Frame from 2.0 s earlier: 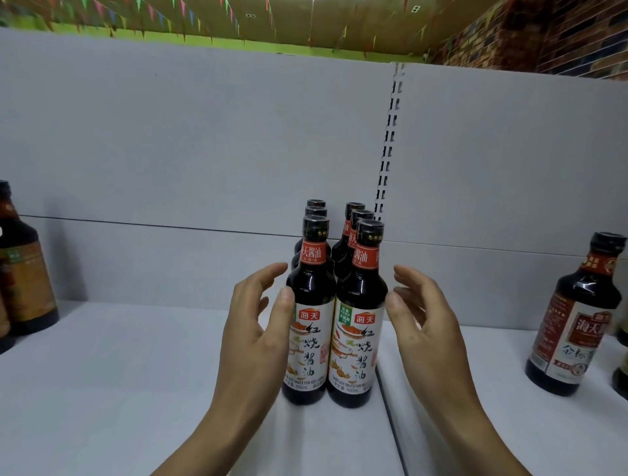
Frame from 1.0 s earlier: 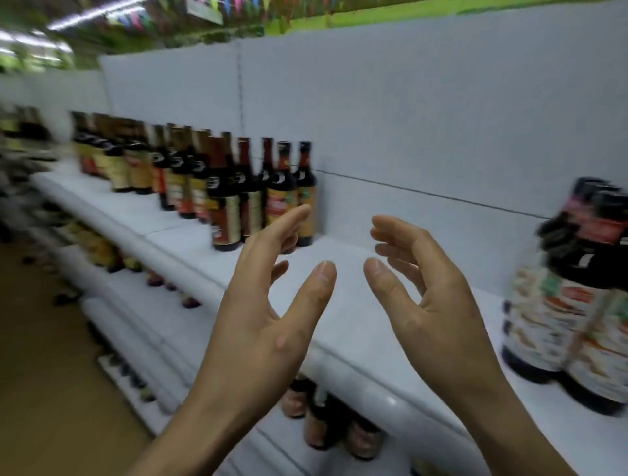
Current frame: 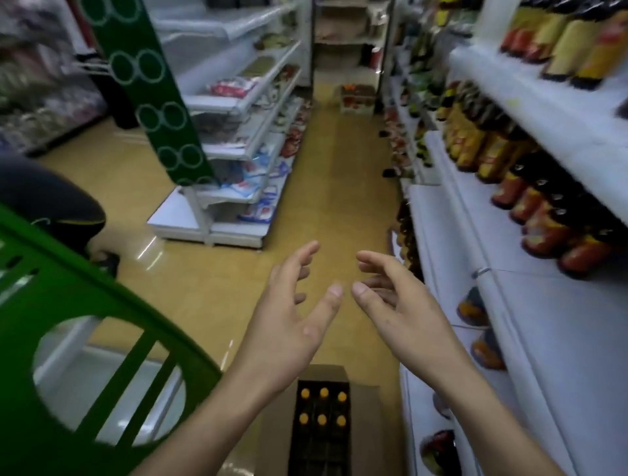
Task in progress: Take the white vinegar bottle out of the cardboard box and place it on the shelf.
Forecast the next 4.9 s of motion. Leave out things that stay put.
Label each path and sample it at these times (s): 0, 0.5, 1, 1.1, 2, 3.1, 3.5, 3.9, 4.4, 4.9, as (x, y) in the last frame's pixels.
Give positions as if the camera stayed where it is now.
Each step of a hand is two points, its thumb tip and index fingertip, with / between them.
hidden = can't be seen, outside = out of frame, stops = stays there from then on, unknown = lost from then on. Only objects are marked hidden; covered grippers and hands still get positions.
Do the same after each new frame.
white vinegar bottle with orange cap: (304, 427) (304, 427) (304, 427) (304, 427) (303, 425) (306, 423) (304, 418) (308, 406) (315, 397) (330, 368)
left hand: (341, 283)/(319, 234) (307, 373)/(296, 346) (303, 405)/(306, 388) (305, 406)/(309, 392) (299, 417)/(309, 404) (313, 432)/(314, 407) (308, 429)/(314, 406) (317, 424)/(314, 399) (325, 415)/(317, 393) (341, 399)/(334, 371)
right hand: (354, 281)/(356, 248) (322, 372)/(325, 353) (307, 417)/(307, 405) (306, 420)/(304, 407) (301, 418)/(303, 417) (299, 402)/(311, 394) (302, 407)/(301, 391) (306, 408)/(305, 386) (311, 400)/(311, 378) (328, 373)/(325, 348)

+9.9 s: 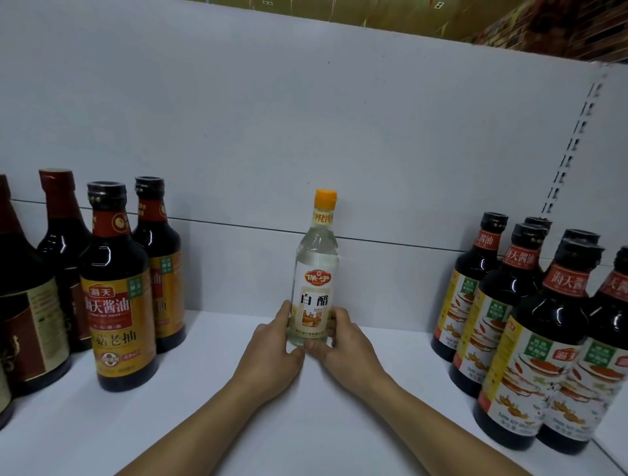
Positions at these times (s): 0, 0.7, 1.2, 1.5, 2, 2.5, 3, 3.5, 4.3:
left hand: (304, 343)/(301, 299) (306, 346)/(295, 301) (290, 351)/(275, 320) outside/(78, 452) unknown
right hand: (305, 340)/(318, 314) (306, 338)/(327, 311) (291, 338)/(286, 340) outside unknown

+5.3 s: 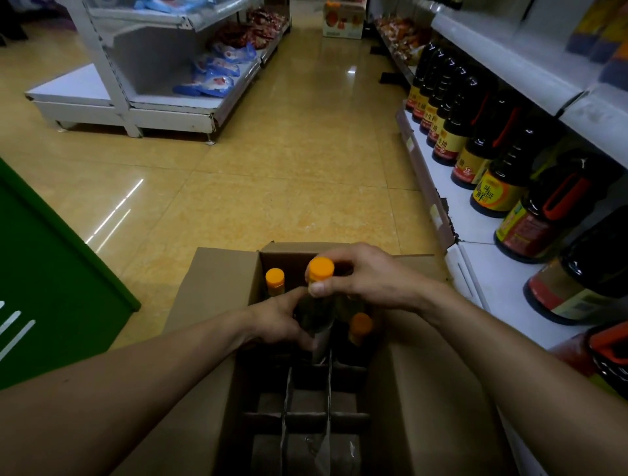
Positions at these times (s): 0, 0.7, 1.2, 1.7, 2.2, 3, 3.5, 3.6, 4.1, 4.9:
white vinegar bottle with orange cap: (317, 312) (321, 249) (327, 191) (337, 183) (349, 137) hidden hidden hidden hidden hidden
left hand: (315, 346)/(321, 292) (334, 323)/(331, 261) (369, 261)/(313, 216) (361, 281)/(351, 239) (367, 239)/(338, 199) outside unknown
right hand: (312, 283)/(310, 277) (329, 157)/(318, 166) (296, 147)/(325, 131) (350, 132)/(317, 138) (333, 186)/(333, 145) outside unknown

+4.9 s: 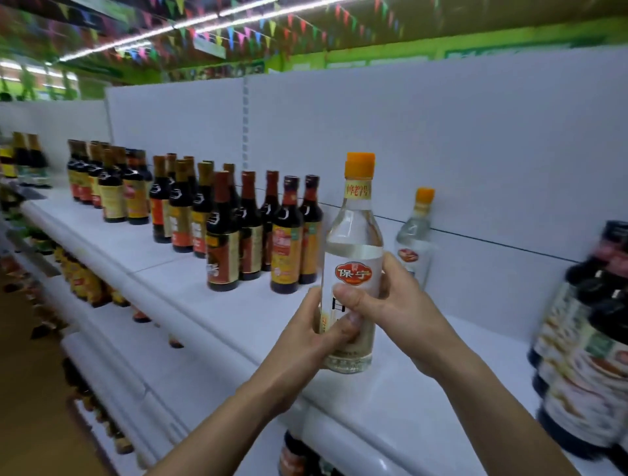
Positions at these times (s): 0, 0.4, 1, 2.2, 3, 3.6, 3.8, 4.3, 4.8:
white vinegar bottle with orange cap: (413, 245) (413, 245) (413, 245) (408, 257) (408, 256) (404, 262) stops
white vinegar bottle with orange cap: (351, 272) (419, 292) (431, 288) (448, 271) (446, 267) (446, 268) (446, 268) (446, 268) hidden
left hand: (362, 311)/(354, 284) (429, 320)/(423, 298) (435, 328)/(437, 292) (400, 294)/(397, 277) (402, 295)/(397, 272) (393, 300)/(378, 270) (391, 301)/(379, 272) (331, 279)/(327, 253) (122, 316)/(119, 290)
right hand: (337, 287)/(348, 262) (405, 301)/(417, 281) (414, 303)/(436, 276) (427, 318)/(450, 302) (424, 313)/(452, 300) (427, 325)/(468, 306) (427, 335)/(455, 308) (332, 284)/(331, 272) (133, 315)/(112, 304)

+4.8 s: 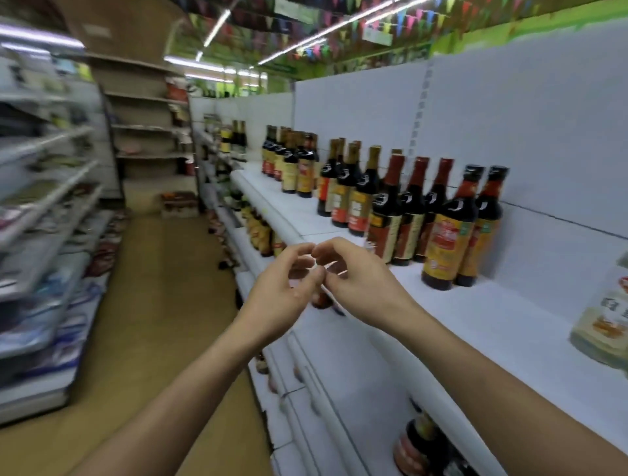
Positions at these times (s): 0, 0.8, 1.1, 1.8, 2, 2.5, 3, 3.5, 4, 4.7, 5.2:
left hand: (320, 265)/(319, 244) (127, 446)/(126, 427) outside outside outside outside outside outside outside outside outside
right hand: (326, 266)/(313, 253) (134, 443)/(127, 432) outside outside outside outside outside outside outside outside outside

